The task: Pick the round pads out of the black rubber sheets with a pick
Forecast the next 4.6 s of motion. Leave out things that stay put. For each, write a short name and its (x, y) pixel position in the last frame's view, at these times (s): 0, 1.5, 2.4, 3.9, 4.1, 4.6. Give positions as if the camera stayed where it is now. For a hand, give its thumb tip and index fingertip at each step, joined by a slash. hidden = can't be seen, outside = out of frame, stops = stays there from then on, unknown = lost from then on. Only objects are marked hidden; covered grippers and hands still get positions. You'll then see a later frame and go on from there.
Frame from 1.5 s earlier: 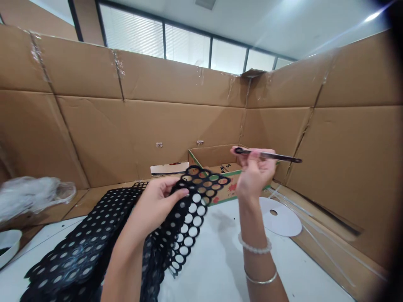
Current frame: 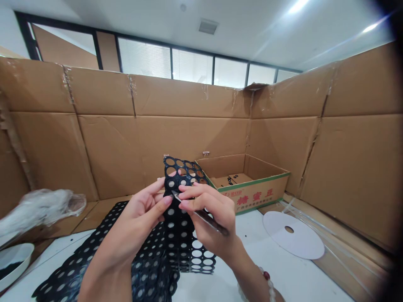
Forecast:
black perforated rubber sheet: (186, 214) (192, 216) (198, 210) (188, 216) (194, 205) (206, 216)
flat metal pick: (201, 215) (299, 178) (219, 176) (206, 194) (214, 182) (230, 169)
left hand: (181, 198)/(183, 172) (188, 184)/(190, 176) (201, 186)/(193, 177) (195, 192)/(190, 176) (200, 194)/(196, 179) (206, 198)/(210, 190)
right hand: (186, 205)/(182, 215) (267, 160)/(265, 163) (201, 177)/(199, 177) (193, 186)/(188, 190) (204, 178)/(198, 180) (231, 161)/(225, 169)

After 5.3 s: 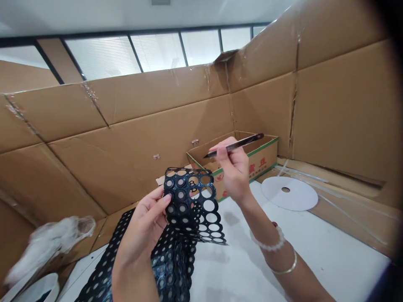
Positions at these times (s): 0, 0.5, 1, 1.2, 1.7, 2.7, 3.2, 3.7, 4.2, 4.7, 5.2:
black perforated rubber sheet: (191, 201) (175, 222) (174, 228) (172, 228) (182, 224) (198, 218) (161, 208) (159, 207) (164, 211) (158, 192) (175, 214)
flat metal pick: (234, 146) (194, 211) (186, 217) (184, 217) (192, 202) (235, 147) (220, 149) (194, 192) (179, 205) (178, 209) (186, 194)
left hand: (178, 195)/(183, 181) (170, 196)/(166, 180) (167, 199)/(164, 177) (171, 198)/(168, 175) (183, 198)/(180, 177) (194, 203)/(193, 213) (148, 190)/(150, 182) (148, 188)/(140, 177) (158, 185)/(150, 168) (165, 190)/(152, 166) (173, 187)/(164, 169)
right hand: (218, 147)/(211, 153) (171, 207)/(166, 201) (167, 214)/(172, 221) (166, 212)/(172, 220) (176, 194)/(180, 205) (225, 144)/(227, 147) (209, 151)/(206, 152) (182, 185)/(170, 186) (170, 205)/(160, 207) (169, 201)/(160, 204) (172, 190)/(169, 194)

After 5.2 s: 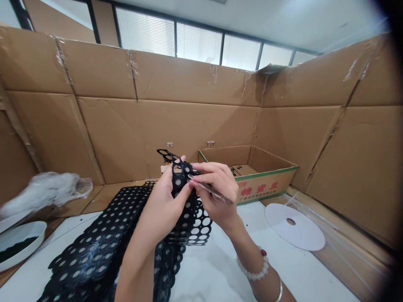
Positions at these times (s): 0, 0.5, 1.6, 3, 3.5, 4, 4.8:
black perforated rubber sheet: (188, 206) (206, 205) (189, 194) (192, 187) (189, 194) (192, 199) (206, 207)
flat metal pick: (210, 190) (261, 166) (229, 177) (214, 187) (206, 195) (200, 187) (282, 164)
left hand: (195, 177)/(187, 157) (211, 185)/(210, 165) (181, 166)/(183, 156) (193, 177)/(189, 158) (195, 182)/(192, 161) (201, 185)/(200, 167) (202, 188)/(195, 195)
right hand: (195, 181)/(192, 183) (243, 161)/(244, 165) (213, 172)/(208, 173) (197, 183)/(193, 184) (195, 179)/(190, 184) (195, 177)/(189, 183) (272, 156)/(269, 163)

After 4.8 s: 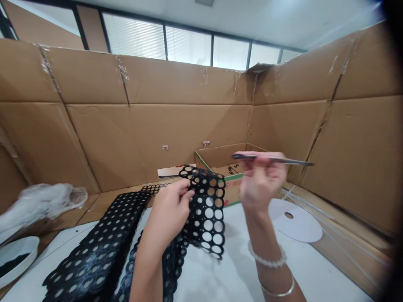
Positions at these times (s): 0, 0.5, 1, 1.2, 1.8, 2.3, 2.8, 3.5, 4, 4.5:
black perforated rubber sheet: (203, 208) (184, 188) (189, 206) (185, 201) (184, 200) (186, 205) (211, 205) (187, 210) (210, 200) (198, 206)
flat metal pick: (274, 159) (235, 154) (201, 182) (203, 183) (202, 186) (205, 183) (252, 158) (223, 162) (234, 157) (215, 184)
left hand: (198, 188)/(192, 197) (169, 173)/(166, 176) (185, 177)/(181, 167) (185, 179)/(183, 166) (192, 182)/(188, 165) (196, 185)/(193, 166) (217, 192)/(203, 163) (189, 181)/(163, 177) (209, 182)/(211, 176) (196, 177)/(190, 165)
right hand: (264, 152)/(262, 160) (226, 153)/(223, 156) (189, 181)/(189, 185) (191, 180)/(191, 187) (192, 181)/(189, 190) (195, 181)/(192, 184) (237, 156)/(239, 160) (217, 160)/(217, 166) (226, 150)/(224, 157) (201, 182)/(205, 187)

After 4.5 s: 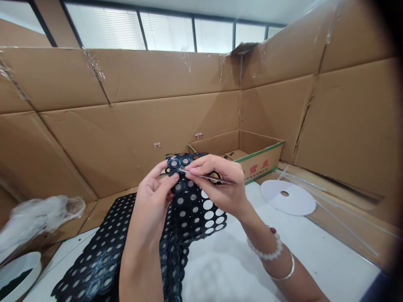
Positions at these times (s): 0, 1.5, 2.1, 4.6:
black perforated rubber sheet: (191, 200) (198, 206) (201, 203) (85, 189)
flat metal pick: (203, 176) (221, 178) (254, 142) hidden
left hand: (185, 172)/(178, 160) (197, 179)/(186, 156) (193, 187)/(188, 162) (87, 188)/(50, 172)
right hand: (189, 176)/(193, 181) (205, 167)/(196, 171) (243, 134)/(245, 142) (154, 162)/(158, 161)

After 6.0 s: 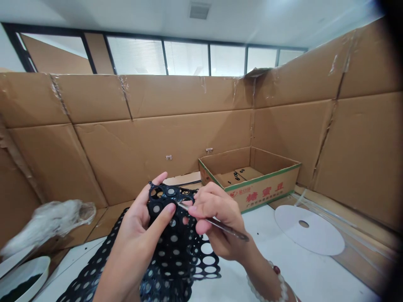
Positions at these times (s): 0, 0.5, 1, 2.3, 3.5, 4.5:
black perforated rubber sheet: (178, 228) (175, 229) (188, 225) (189, 217) (165, 237) (192, 225)
flat metal pick: (213, 221) (200, 222) (207, 217) (248, 184) (327, 193) (218, 197)
left hand: (177, 201)/(165, 173) (180, 196)/(165, 168) (191, 196)/(178, 170) (183, 207)/(165, 168) (181, 209)/(161, 196) (197, 209)/(188, 198)
right hand: (200, 228)/(191, 227) (184, 215)/(182, 226) (191, 206)/(186, 212) (225, 171)/(217, 166) (302, 160)/(297, 147) (195, 189)/(191, 197)

